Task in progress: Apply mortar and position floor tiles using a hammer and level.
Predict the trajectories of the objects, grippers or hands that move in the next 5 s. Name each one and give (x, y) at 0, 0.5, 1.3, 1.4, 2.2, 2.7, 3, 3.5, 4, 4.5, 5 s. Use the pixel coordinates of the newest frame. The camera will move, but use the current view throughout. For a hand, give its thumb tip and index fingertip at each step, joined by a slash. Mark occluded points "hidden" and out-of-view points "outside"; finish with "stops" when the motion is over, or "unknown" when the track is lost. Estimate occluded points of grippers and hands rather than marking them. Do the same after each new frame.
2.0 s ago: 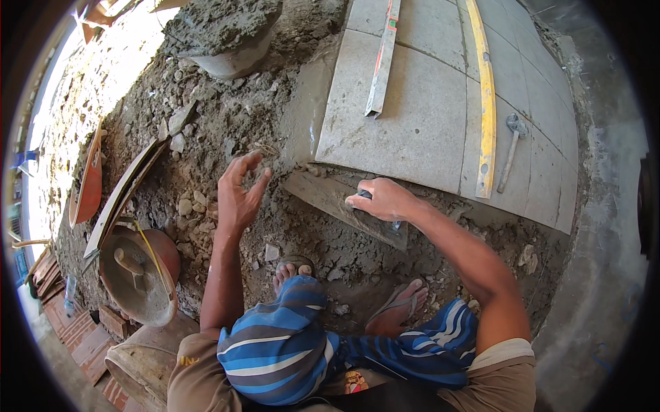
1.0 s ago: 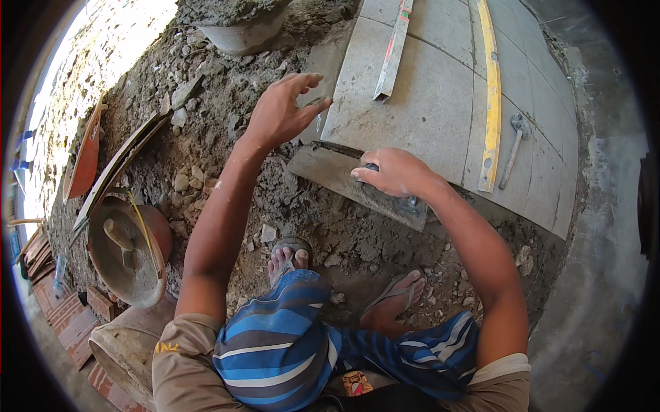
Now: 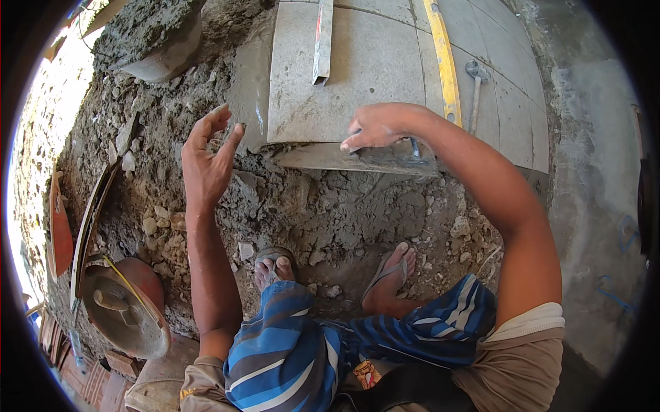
rectangular steel trowel with blue handle: (358, 159) (472, 209) hidden hidden (474, 247) (474, 247) (474, 247) hidden hidden hidden hidden
rubber mallet with wooden handle: (476, 93) (476, 93) (479, 91) (489, 94) (404, 145) (398, 149) (405, 142) (418, 140) (428, 92) (391, 73) (407, 70)
left hand: (240, 127)/(227, 109) (265, 124)/(249, 103) (339, 146)/(347, 121) (343, 140)/(351, 121) (341, 152)/(343, 114) (339, 155)/(343, 114) (340, 156)/(338, 117) (345, 155)/(345, 113) (340, 141)/(334, 110) (342, 141)/(331, 114) (315, 116)/(286, 56)
right hand: (345, 150)/(362, 147) (470, 201)/(479, 202) (467, 107)/(478, 107) (476, 108)/(480, 109) (389, 172)/(395, 176) (388, 178)/(396, 181) (395, 169)/(401, 173) (402, 165)/(407, 170) (415, 126)/(418, 132) (392, 106)/(398, 112) (402, 102)/(407, 109)

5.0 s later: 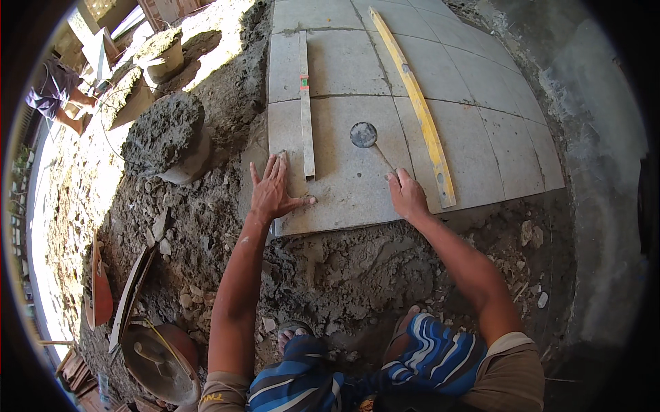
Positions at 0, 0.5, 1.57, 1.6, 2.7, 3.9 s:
rubber mallet with wooden handle: (377, 151) (358, 148) (393, 177) (394, 178) (398, 211) (451, 283)
silver spirit level with green vial: (304, 83) (304, 83) (299, 83) (300, 83) (289, 149) (287, 153)
left hand: (315, 205)/(282, 155) (318, 201)/(288, 154) (318, 147)/(301, 142) (314, 146)/(300, 142) (306, 235)/(287, 220) (168, 201)/(161, 199)
right hand: (389, 176)/(397, 181) (371, 168)/(382, 170) (406, 199)/(413, 206) (406, 202)/(414, 209) (413, 231)/(421, 235) (455, 299)/(467, 301)

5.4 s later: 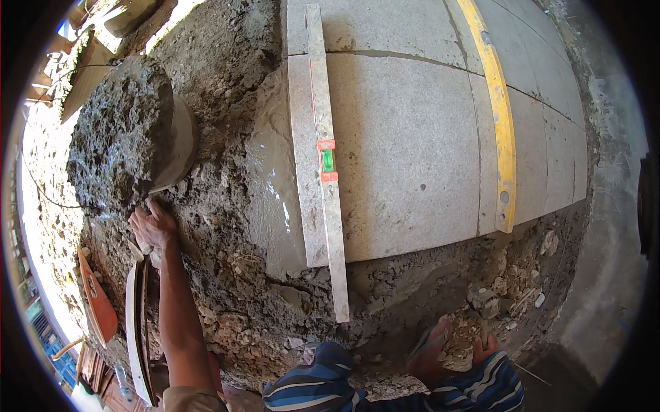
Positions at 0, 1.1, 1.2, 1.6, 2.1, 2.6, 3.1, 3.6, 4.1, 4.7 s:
rubber mallet with wooden handle: hidden (388, 165) (389, 162) (385, 141) (393, 139) (397, 161) (402, 220) (411, 222) (446, 191) (450, 194)
left hand: (150, 196)/(138, 200) (300, 192)/(302, 155) (298, 189)/(300, 156) (314, 190)/(308, 155) (303, 189)/(305, 155) (304, 194)/(306, 154) (301, 217)/(309, 154) (302, 218)/(303, 156) (188, 195)/(175, 185) (174, 202)/(155, 195)
right hand: (475, 338)/(480, 341) (399, 209)/(402, 189) (399, 208)/(403, 186) (393, 191)/(396, 168) (395, 197)/(401, 165) (401, 215)/(406, 186) (404, 260)/(408, 238) (413, 266)/(413, 244) (440, 237)/(439, 219) (438, 236)/(442, 216)

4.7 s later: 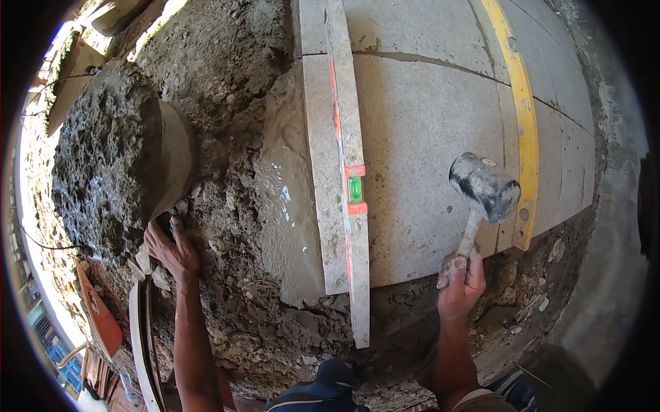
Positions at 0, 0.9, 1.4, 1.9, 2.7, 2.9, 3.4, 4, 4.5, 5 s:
rubber mallet with wooden handle: (474, 216) (428, 228) (426, 268) (460, 273) (442, 268) (443, 268) (458, 256) (489, 204) (496, 211) (490, 232)
left hand: (173, 220)/(152, 213) (171, 212)/(143, 203) (257, 272)/(237, 251) (427, 297)/(419, 266) stops
right hand: (461, 261)/(464, 238) (419, 279)/(422, 257) (423, 309)/(428, 285) (452, 311)/(453, 292) (437, 302)/(438, 290) (440, 301)/(439, 290) (448, 293)/(448, 280) (485, 243)/(486, 231) (487, 250)/(486, 236) (481, 265)/(477, 254)

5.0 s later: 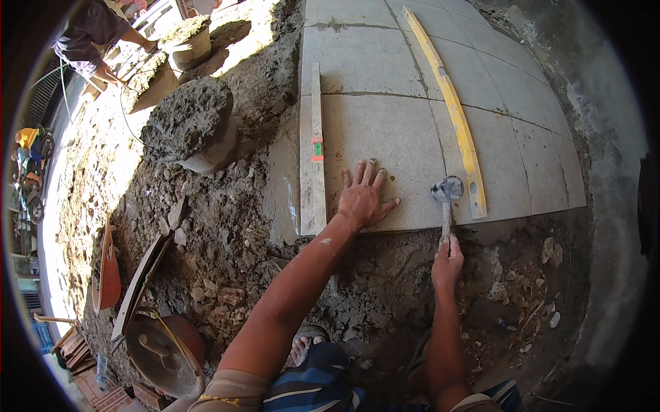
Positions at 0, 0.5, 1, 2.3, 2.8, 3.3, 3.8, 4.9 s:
rubber mallet with wooden handle: (447, 209) (412, 149) (382, 116) (408, 168) (412, 147) (403, 127) (390, 120) (397, 119)
right hand: (445, 239)/(443, 234) (419, 177)/(422, 178) (393, 140)/(398, 142) (415, 199)/(419, 198) (420, 178)/(420, 181) (407, 151)/(413, 153) (401, 142)/(403, 148) (406, 143)/(413, 140)

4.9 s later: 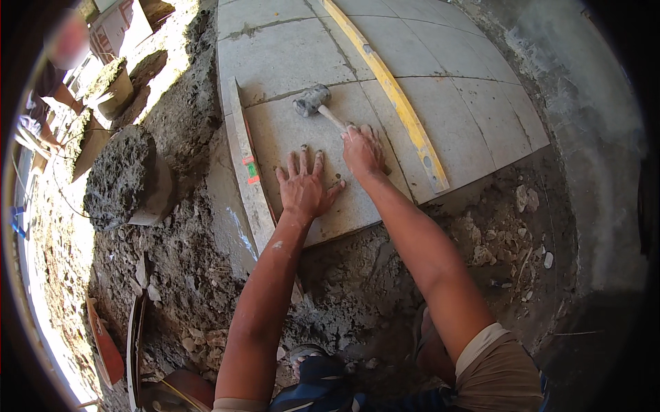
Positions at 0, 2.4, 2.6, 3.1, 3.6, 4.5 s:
rubber mallet with wooden handle: (326, 113) (340, 121) (340, 121) (340, 121) (334, 116) (350, 198)
left hand: (341, 186)/(317, 154) (151, 263)/(138, 263) (152, 266)/(140, 267) (152, 261)/(138, 262) (212, 244)/(190, 233) (356, 244)/(324, 213)
right hand: (341, 136)/(348, 131) (463, 306)/(467, 304) (458, 328)/(456, 337) (428, 237)/(434, 241) (355, 138)/(365, 132) (370, 224)/(378, 226)

